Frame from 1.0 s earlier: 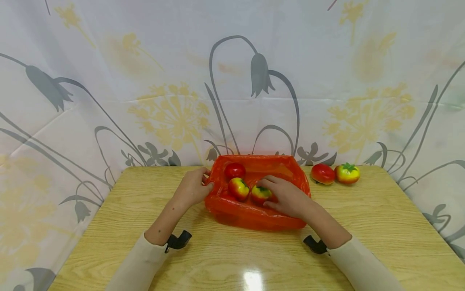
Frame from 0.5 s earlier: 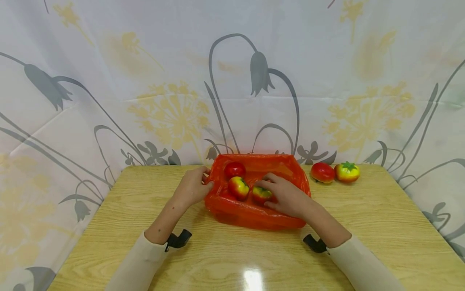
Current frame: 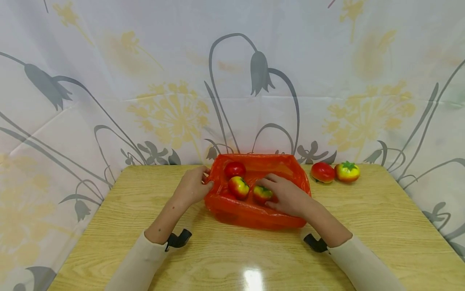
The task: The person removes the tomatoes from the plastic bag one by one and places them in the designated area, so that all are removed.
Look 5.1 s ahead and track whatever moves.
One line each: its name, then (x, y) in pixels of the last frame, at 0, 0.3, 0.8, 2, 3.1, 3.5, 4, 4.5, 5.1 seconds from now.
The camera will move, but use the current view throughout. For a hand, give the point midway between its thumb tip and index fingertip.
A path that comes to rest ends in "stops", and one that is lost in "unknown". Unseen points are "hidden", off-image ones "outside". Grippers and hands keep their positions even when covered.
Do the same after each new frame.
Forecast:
yellow-red tomato with green stem: (262, 193) (263, 192) (268, 188) (279, 187) (301, 188) (312, 184) (322, 179) (325, 178) (326, 182)
right hand: (262, 194) (262, 193) (265, 189) (277, 190) (297, 189) (308, 188) (317, 181) (322, 180) (322, 182)

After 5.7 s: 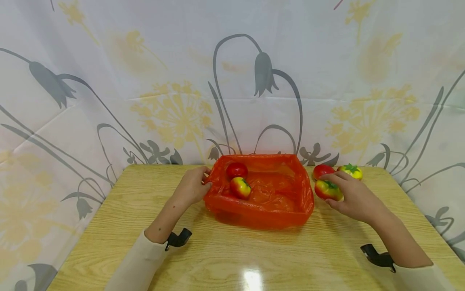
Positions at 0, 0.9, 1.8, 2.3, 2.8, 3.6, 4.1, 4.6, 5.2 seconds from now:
right hand: (323, 190) (322, 192) (322, 192) (323, 190) (325, 187) (318, 182) (310, 180) (298, 178) (279, 177)

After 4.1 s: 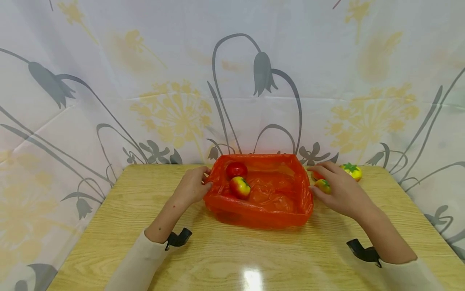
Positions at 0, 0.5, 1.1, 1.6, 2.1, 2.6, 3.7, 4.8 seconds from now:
right hand: (310, 179) (297, 178) (278, 177) (267, 179) (260, 182) (254, 183) (240, 185) (239, 190)

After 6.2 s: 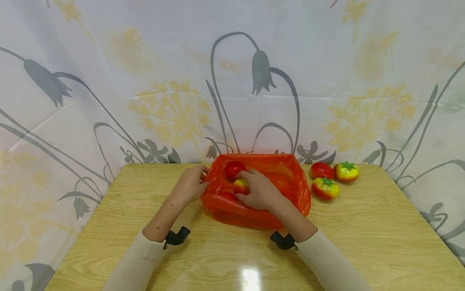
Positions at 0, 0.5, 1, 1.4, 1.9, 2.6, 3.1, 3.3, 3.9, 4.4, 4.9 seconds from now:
yellow-red tomato with green stem: (242, 188) (242, 189) (248, 187) (255, 188) (265, 187) (282, 187) (296, 185) (302, 186) (319, 186) (329, 183) (336, 182)
right hand: (238, 187) (237, 187) (242, 185) (248, 185) (259, 185) (276, 184) (290, 183) (296, 183) (313, 183) (323, 179) (331, 179)

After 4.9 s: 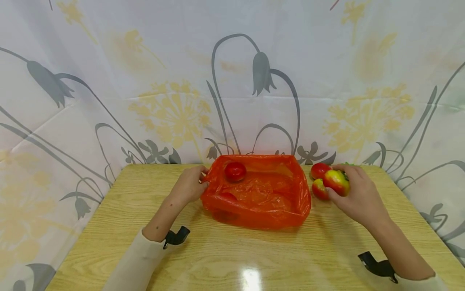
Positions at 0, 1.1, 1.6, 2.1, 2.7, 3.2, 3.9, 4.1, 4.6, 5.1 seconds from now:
yellow-red tomato with green stem: (336, 183) (350, 182) (353, 184) (353, 186) (350, 188) stops
right hand: (331, 180) (347, 181) (350, 182) (349, 184) (345, 187) (346, 189) (344, 188) (344, 188) (346, 182) (336, 178)

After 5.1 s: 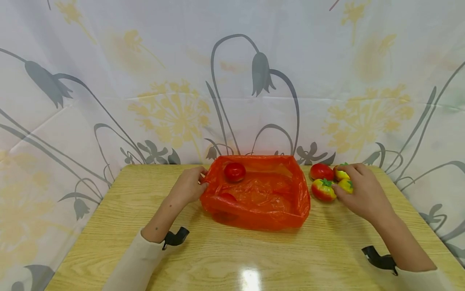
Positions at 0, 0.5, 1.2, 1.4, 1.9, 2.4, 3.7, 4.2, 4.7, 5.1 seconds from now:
right hand: (335, 179) (316, 181) (297, 177) (291, 177) (277, 179) (264, 183) (236, 189) (230, 193) (226, 203) (226, 207)

